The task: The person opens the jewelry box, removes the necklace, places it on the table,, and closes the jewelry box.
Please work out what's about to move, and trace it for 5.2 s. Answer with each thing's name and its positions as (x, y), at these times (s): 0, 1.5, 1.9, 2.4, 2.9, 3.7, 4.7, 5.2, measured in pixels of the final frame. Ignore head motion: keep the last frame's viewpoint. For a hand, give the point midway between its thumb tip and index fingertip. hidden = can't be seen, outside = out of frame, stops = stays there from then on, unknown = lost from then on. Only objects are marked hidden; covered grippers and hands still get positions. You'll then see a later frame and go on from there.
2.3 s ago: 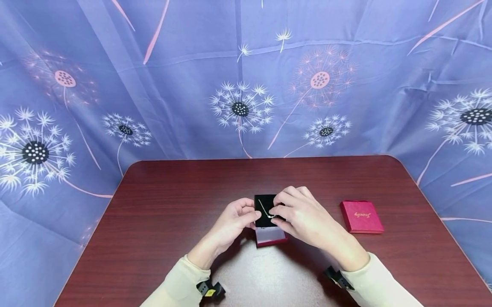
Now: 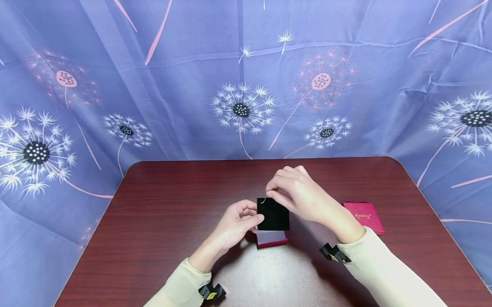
thin silver necklace: (265, 200) (260, 195) (260, 193) (266, 188) (279, 195) (283, 191) (287, 190) (289, 190)
right hand: (270, 195) (262, 189) (265, 187) (272, 186) (277, 183) (287, 183) (293, 181) (293, 181)

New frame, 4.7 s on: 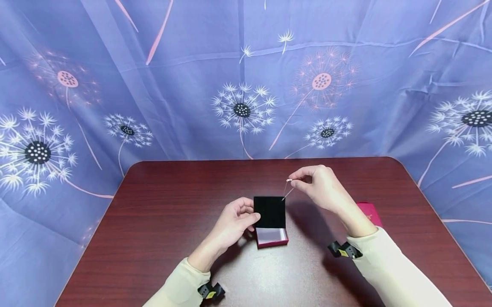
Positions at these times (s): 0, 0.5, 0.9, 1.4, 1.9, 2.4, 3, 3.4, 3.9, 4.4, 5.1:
thin silver necklace: (288, 190) (289, 190) (289, 189) (289, 189) (292, 185) (298, 179) (314, 167) (312, 149) (308, 171) (309, 176) (307, 181)
right hand: (293, 182) (294, 181) (294, 180) (295, 180) (299, 173) (309, 162) (322, 141) (323, 129) (318, 152) (318, 162) (319, 177)

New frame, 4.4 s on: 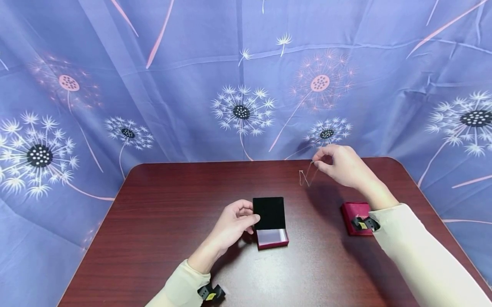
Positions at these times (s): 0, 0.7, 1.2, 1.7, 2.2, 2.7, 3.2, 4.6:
thin silver necklace: (309, 177) (306, 182) (306, 186) (306, 191) (306, 196) stops
right hand: (317, 163) (318, 178) (318, 190) (319, 200) (315, 212) (315, 221) (316, 225) (314, 222)

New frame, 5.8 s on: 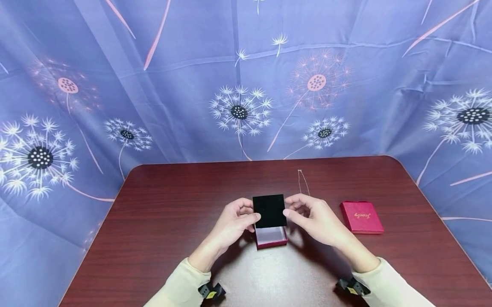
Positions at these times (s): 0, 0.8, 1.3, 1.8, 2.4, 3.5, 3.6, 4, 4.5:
black velvet insert pad: (270, 211) (271, 213) (274, 213) (278, 214) (280, 220) (278, 224) (277, 225) stops
left hand: (261, 214) (262, 215) (262, 213) (263, 225) (263, 230) stops
right hand: (287, 209) (284, 212) (287, 213) (291, 214) (293, 218) (290, 223) (289, 223) stops

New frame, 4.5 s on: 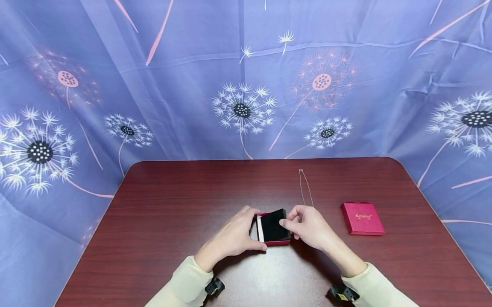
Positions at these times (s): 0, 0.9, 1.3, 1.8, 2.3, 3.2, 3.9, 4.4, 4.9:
right hand: (287, 224) (284, 224) (284, 225) (286, 224) (283, 225) (283, 228) (283, 228) (286, 223) (302, 216)

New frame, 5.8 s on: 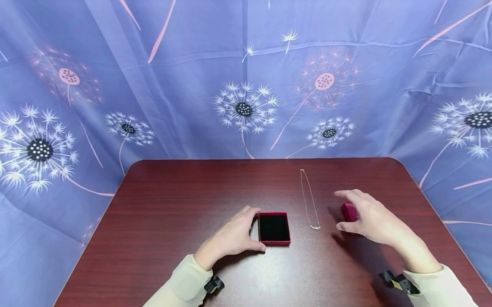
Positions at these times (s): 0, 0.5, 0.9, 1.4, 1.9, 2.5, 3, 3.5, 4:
red jewelry box lid with gold lettering: (351, 212) (351, 212) (363, 217) (364, 218) (361, 213) (350, 208) (328, 208) (310, 211) (293, 215)
right hand: (339, 210) (359, 216) (364, 220) (365, 221) (360, 216) (347, 211) (326, 211) (308, 214) (292, 217)

